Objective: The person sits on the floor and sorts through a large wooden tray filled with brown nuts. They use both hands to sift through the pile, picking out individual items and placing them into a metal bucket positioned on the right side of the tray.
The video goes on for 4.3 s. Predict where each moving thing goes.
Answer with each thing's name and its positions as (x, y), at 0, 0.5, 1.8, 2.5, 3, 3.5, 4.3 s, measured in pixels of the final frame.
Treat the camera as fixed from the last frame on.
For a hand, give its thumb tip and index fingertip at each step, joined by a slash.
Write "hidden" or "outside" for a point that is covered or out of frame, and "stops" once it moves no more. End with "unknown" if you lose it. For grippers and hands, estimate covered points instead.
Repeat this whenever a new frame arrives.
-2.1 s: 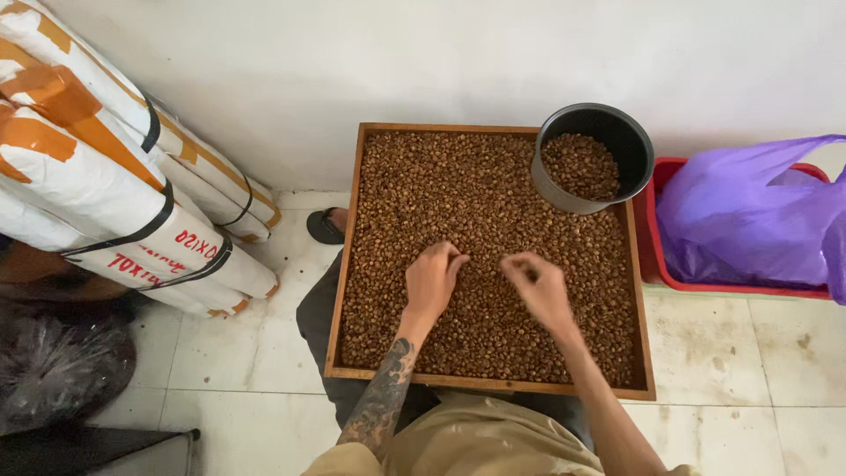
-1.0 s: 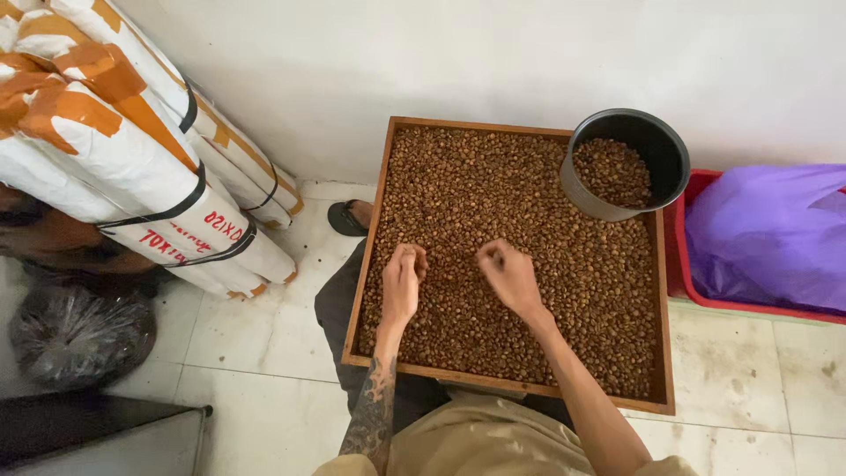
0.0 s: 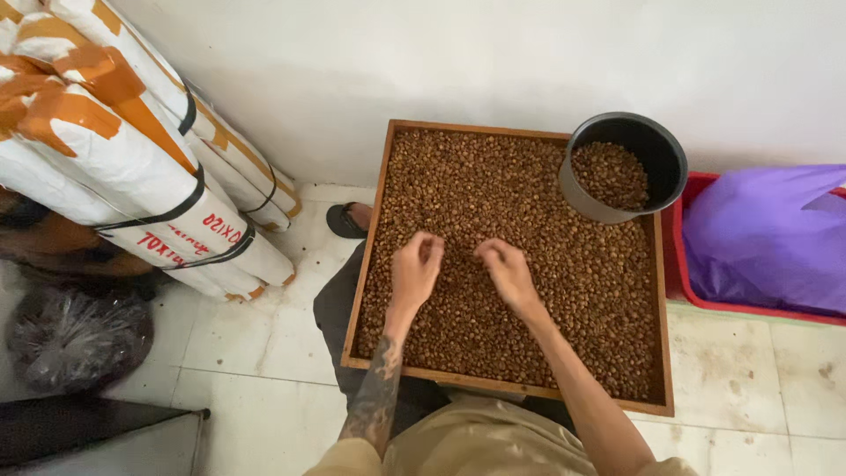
handful of brown beans: hidden hidden hidden hidden (555, 277) (631, 163) hidden
left hand: (437, 239)/(441, 248) (458, 230)/(464, 237) (473, 247)/(472, 248) (449, 240)/(464, 253) (562, 262)/(562, 283) (453, 268)/(448, 257) (486, 264)/(477, 248)
right hand: (485, 246)/(475, 250) (509, 280)/(506, 273) (526, 245)/(513, 252) (499, 239)/(501, 239) (557, 244)/(537, 250) (650, 135)/(618, 162) (726, 255)/(727, 235)

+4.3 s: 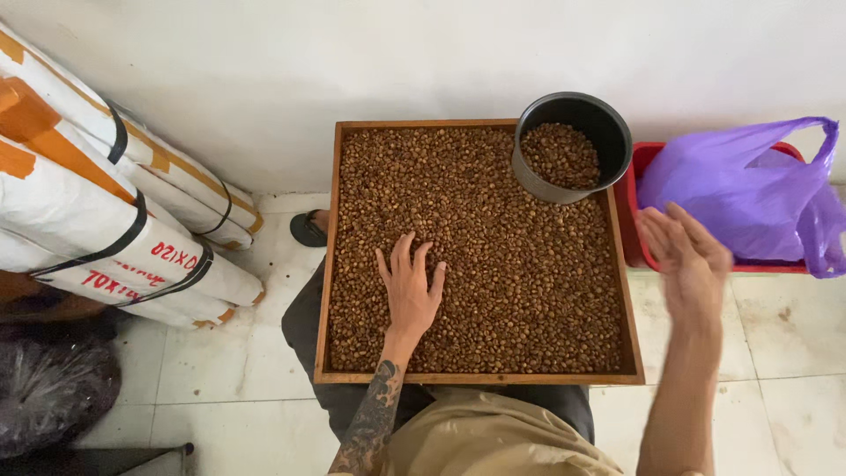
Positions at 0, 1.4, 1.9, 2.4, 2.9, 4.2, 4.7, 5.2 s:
left hand: (442, 262)/(431, 247) (394, 277)/(393, 267) (395, 270)/(406, 264) (447, 261)/(442, 255) (408, 252)/(426, 265) (426, 206)/(426, 198) (380, 214)/(396, 227) (389, 245)/(395, 245)
right hand: (667, 225)/(667, 205) (418, 316)/(415, 280) (504, 260)/(488, 253) (479, 277)/(470, 276) (464, 250)/(463, 242) (503, 227)/(506, 225) (439, 212)/(437, 205) (454, 199)/(442, 204)

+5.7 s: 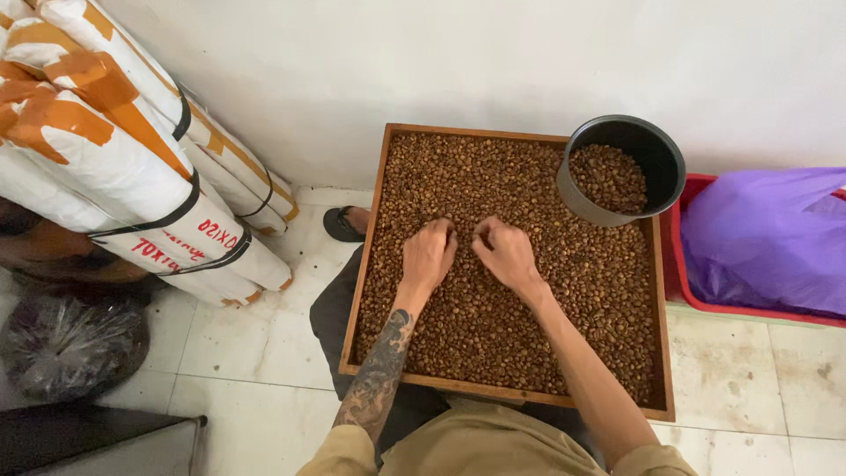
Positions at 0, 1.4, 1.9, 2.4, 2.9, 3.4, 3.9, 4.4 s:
handful of brown beans: hidden hidden (496, 278) (630, 204) hidden hidden hidden hidden
left hand: (452, 231)/(450, 227) (438, 256)/(452, 271) (484, 251)/(489, 272) (470, 259)/(449, 240) (522, 238)/(491, 202) (566, 288)/(578, 266) (438, 275)/(432, 254) (433, 279)/(430, 263)
right hand: (477, 238)/(480, 234) (486, 264)/(481, 255) (499, 258)/(483, 268) (650, 176)/(637, 179) (619, 227)/(618, 209) (573, 293)/(603, 260) (443, 283)/(447, 246) (508, 237)/(514, 204)

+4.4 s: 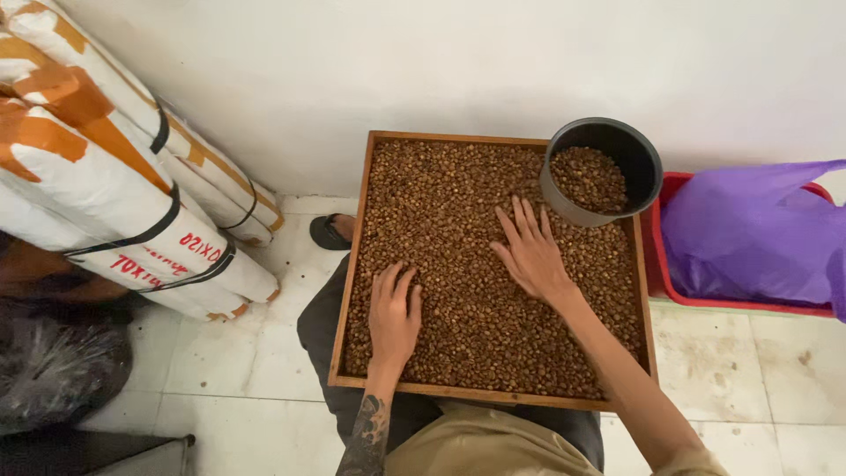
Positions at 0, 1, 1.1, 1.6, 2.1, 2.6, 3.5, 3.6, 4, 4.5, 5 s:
left hand: (418, 287)/(414, 272) (438, 263)/(441, 261) (452, 262)/(459, 263) (523, 268)/(519, 263) (507, 279)/(511, 285) (526, 284)/(523, 282) (518, 293)/(521, 285) (518, 297)/(520, 287) (477, 279)/(490, 292) (487, 301)/(486, 288) (424, 279)/(440, 287)
right hand: (491, 242)/(495, 209) (541, 262)/(543, 263) (550, 255)/(550, 259) (547, 274)/(553, 267) (565, 282)/(559, 282) (569, 288)/(564, 288) (563, 286)/(553, 290) (562, 287)/(552, 291) (539, 292)/(542, 286) (501, 296)/(501, 292) (507, 292)/(505, 285)

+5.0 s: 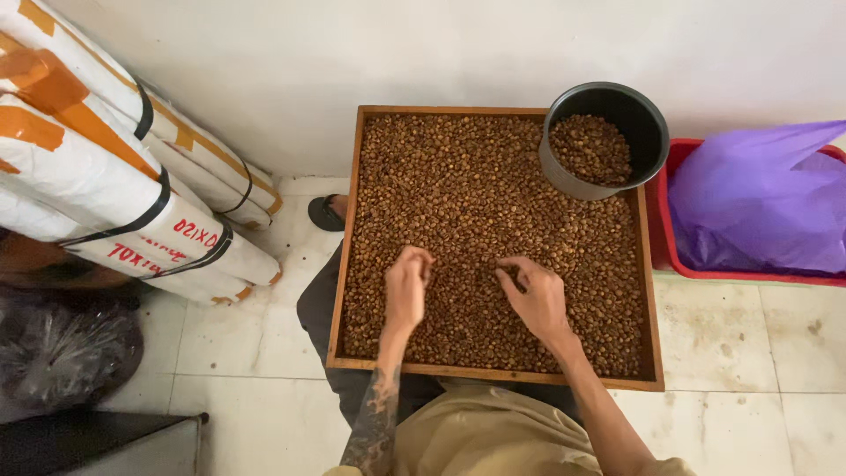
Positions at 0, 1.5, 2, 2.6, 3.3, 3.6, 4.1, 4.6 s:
handful of brown beans: hidden hidden hidden hidden (516, 266) (626, 154) hidden hidden
left hand: (418, 259)/(435, 267) (398, 272)/(414, 278) (392, 268)/(411, 279) (419, 293)/(418, 287) (482, 278)/(489, 283) (432, 263)/(415, 242) (506, 212)/(476, 174) (572, 295)/(569, 253)
right hand: (504, 271)/(502, 263) (488, 254)/(479, 274) (437, 298)/(436, 288) (479, 266)/(471, 288) (536, 250)/(520, 249) (654, 121)/(623, 116) (631, 223)/(613, 208) (585, 255)/(601, 231)

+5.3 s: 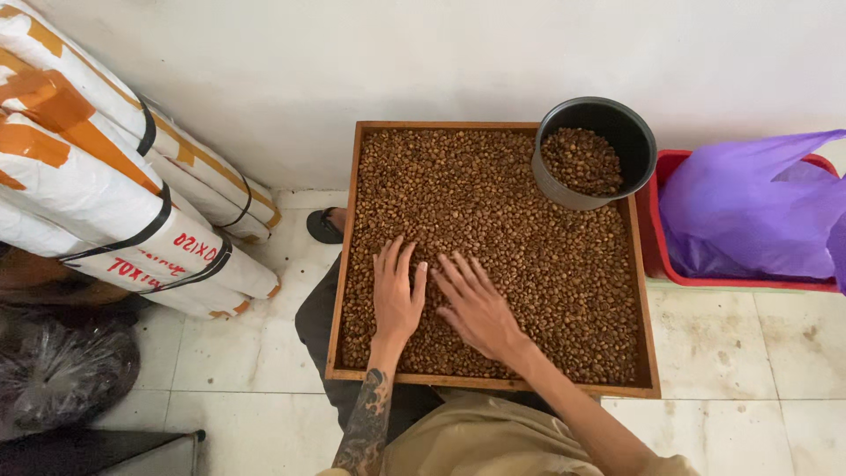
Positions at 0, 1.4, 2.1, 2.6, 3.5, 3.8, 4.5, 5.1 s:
left hand: (424, 264)/(413, 245) (438, 252)/(447, 252) (447, 252)/(441, 249) (429, 252)/(437, 255) (446, 229)/(444, 222) (439, 222)/(440, 229) (458, 253)/(461, 249) (463, 257)/(461, 249)
right hand: (434, 308)/(429, 271) (505, 255)/(500, 248) (527, 260)/(527, 256) (513, 240)/(503, 244) (509, 229)/(496, 238) (487, 256)/(485, 249) (488, 263)/(484, 254) (499, 258)/(498, 256)

